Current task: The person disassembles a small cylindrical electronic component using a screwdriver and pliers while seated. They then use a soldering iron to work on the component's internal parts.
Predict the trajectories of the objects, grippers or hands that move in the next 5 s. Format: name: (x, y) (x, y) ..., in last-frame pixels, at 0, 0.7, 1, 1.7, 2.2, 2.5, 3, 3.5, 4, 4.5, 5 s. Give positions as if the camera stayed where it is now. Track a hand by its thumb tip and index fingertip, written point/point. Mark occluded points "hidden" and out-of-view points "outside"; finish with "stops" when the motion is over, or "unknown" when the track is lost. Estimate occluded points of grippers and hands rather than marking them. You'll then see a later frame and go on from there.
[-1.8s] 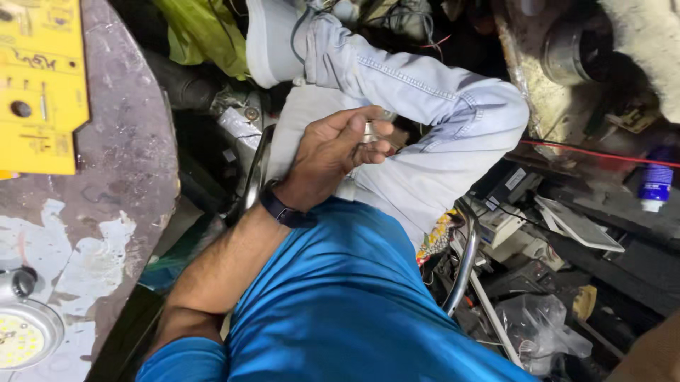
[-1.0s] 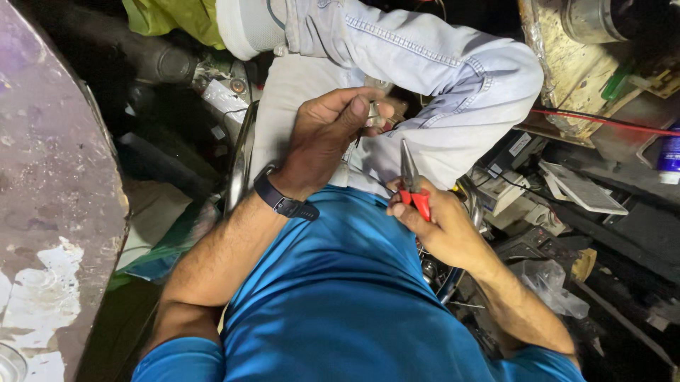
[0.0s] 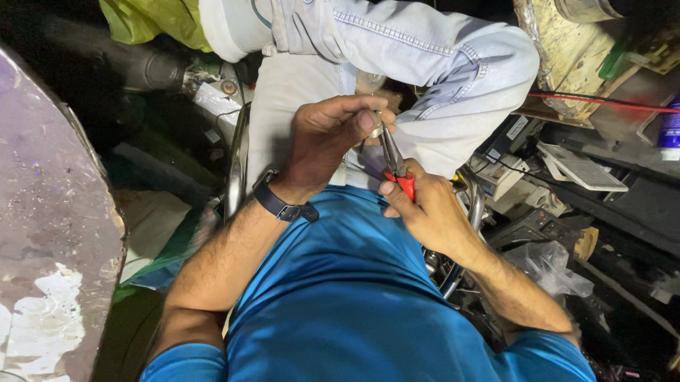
small metal bulb base cap: (375, 122) (371, 117) (367, 119) (357, 103) (364, 100) (365, 104) (364, 103) (379, 119) (408, 143) (416, 156) (425, 162)
red-handled needle-nose pliers: (396, 170) (392, 167) (396, 168) (413, 154) (415, 149) (457, 141) (618, 128) hidden hidden hidden hidden
left hand: (368, 119)/(381, 101) (368, 117)/(381, 101) (368, 119)/(377, 108) (335, 89)/(357, 89) (349, 109)/(370, 83) (348, 109)/(373, 87) (349, 112)/(363, 92) (366, 137)/(368, 110) (387, 168)/(379, 106) (454, 188)/(457, 139) (456, 179)/(465, 146)
right hand: (384, 184)/(396, 187) (377, 186)/(382, 190) (380, 194)/(384, 196) (397, 203)/(413, 157) (399, 177)/(406, 154) (421, 153)/(445, 137) (579, 118)/(610, 108) unknown

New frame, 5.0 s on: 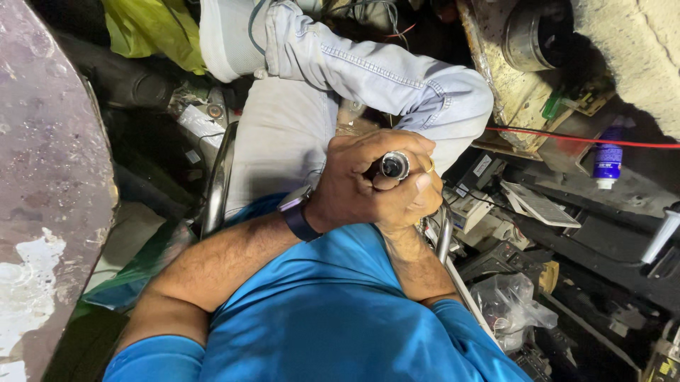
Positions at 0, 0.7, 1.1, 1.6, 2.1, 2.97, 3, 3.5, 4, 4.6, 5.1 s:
small metal bulb base cap: (394, 166) (399, 148) (398, 148) (391, 145) (389, 118) (446, 132) (446, 133) (431, 137) (419, 124) (489, 88) outside
left hand: (420, 177)/(427, 148) (399, 180)/(389, 118) (387, 154)/(386, 141) (380, 155)/(389, 133) (389, 123)/(383, 116) (430, 155)/(444, 127) (430, 155)/(444, 127) (441, 160)/(446, 131) (421, 124)/(422, 113) (481, 91)/(496, 70) outside
right hand: (378, 159)/(385, 139) (383, 150)/(404, 124) (373, 153)/(398, 126) (370, 152)/(394, 127) (377, 130)/(397, 103) (429, 140)/(425, 103) (428, 141)/(424, 103) (415, 140)/(419, 112) (404, 135)/(411, 109) (460, 102)/(490, 64) outside

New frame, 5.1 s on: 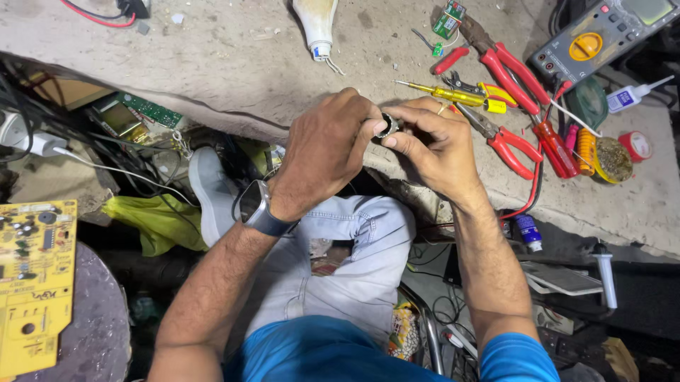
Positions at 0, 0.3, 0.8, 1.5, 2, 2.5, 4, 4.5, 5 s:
small metal bulb base cap: (386, 125) (400, 115) (387, 116) (387, 122) (380, 120) (378, 124) (380, 128) (377, 132) (375, 135)
yellow and red wire cutter: (467, 93) (467, 93) (467, 93) (467, 93) (467, 93) (467, 93) (461, 150) (422, 150) (399, 153)
left hand: (383, 123)/(375, 120) (388, 109)/(385, 93) (376, 110)/(378, 99) (383, 115)/(380, 104) (380, 113)/(382, 100) (376, 116)/(381, 107) (383, 118)/(377, 119) (379, 120)/(373, 119) (378, 121)/(370, 117)
right hand: (386, 139)/(388, 110) (392, 132)/(400, 108) (379, 138)/(389, 112) (375, 144)/(384, 107) (443, 156)/(493, 89) (453, 161)/(492, 73) (481, 202)/(485, 121) (438, 194)/(427, 120) (417, 179)/(421, 123)

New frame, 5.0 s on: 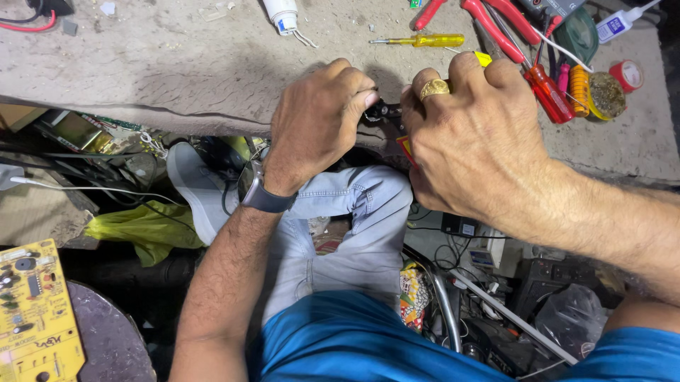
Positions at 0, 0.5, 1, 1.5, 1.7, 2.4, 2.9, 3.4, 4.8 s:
small metal bulb base cap: (373, 111) (372, 109) (369, 110) (368, 113) (374, 101) (393, 94) (408, 85) (373, 102) (375, 95)
yellow and red wire cutter: (402, 127) (421, 120) (499, 50) (509, 39) stops
left hand: (375, 96)/(365, 92) (373, 98)/(363, 90) (361, 114)/(368, 95) (356, 109)/(362, 81) (364, 99)/(361, 83) (389, 105)/(384, 94) (396, 94)/(398, 79) (358, 102)/(356, 93) (362, 91)/(362, 79)
right hand: (425, 153)/(424, 94) (440, 157)/(441, 88) (467, 81)/(526, 20) (370, 134)/(378, 99) (372, 120)/(388, 89) (394, 110)/(391, 85) (402, 96)/(396, 67) (604, 208)/(576, 188) (634, 185)/(629, 182)

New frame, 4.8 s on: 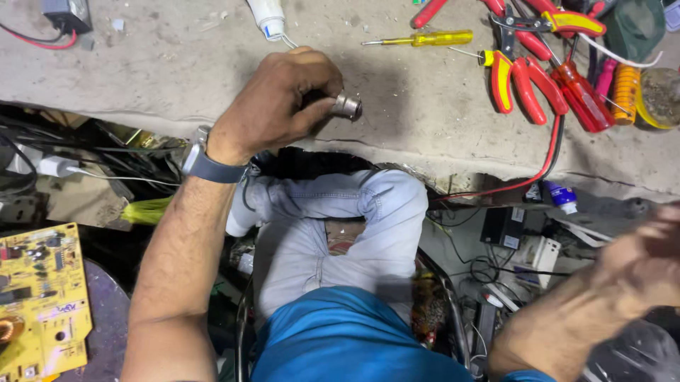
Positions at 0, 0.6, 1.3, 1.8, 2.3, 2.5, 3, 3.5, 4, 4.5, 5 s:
grey-handled soldering iron: hidden (415, 196) (401, 198) (399, 200) (397, 202) (398, 202) (394, 198) (394, 196) (397, 200) (401, 198) (466, 204)
left hand: (333, 104)/(332, 92) (333, 103)/(331, 95) (347, 108)/(336, 102) (347, 108)/(336, 102) (348, 108)/(337, 103) (346, 107)/(335, 101) (340, 106)/(335, 99) (335, 104)/(334, 99) (340, 103)/(330, 94) (323, 103)/(322, 101) (328, 51)/(323, 45)
right hand: (658, 219)/(660, 213) (415, 207)/(435, 198) (405, 211)/(425, 201) (398, 211)/(423, 201) (397, 211)/(421, 202) (399, 212)/(424, 203) (395, 211)/(419, 200) (392, 212)/(418, 203) (397, 213)/(419, 203) (400, 212)/(421, 203) (471, 224)/(490, 210)

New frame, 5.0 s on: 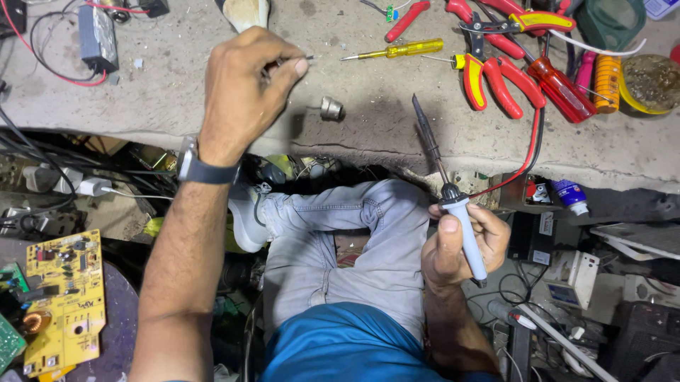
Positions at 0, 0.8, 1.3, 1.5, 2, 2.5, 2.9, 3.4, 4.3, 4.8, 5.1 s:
small metal bulb base cap: (331, 108) (331, 100) (322, 101) (319, 103) (326, 92) (318, 102) (318, 115) stops
grey-handled soldering iron: (455, 204) (400, 113) (344, 44) (344, 40) (345, 24) (424, 98) (401, 222) (383, 209) (381, 208) stops
short thin wire piece: (301, 58) (314, 49) stops
left hand: (302, 65)/(297, 60) (326, 119)/(322, 106) (322, 109)/(314, 102) (313, 107)/(313, 98) (320, 94)/(318, 87) (310, 104)/(309, 95) (308, 111)/(311, 102) (312, 119)/(310, 110) stops
right hand: (454, 220)/(474, 206) (369, 146)/(385, 122) (333, 112)/(326, 54) (333, 112)/(329, 49) (336, 102)/(340, 36) (399, 142)/(421, 109) (408, 250)/(423, 216) (386, 231)/(396, 200) (382, 231)/(395, 202) stops

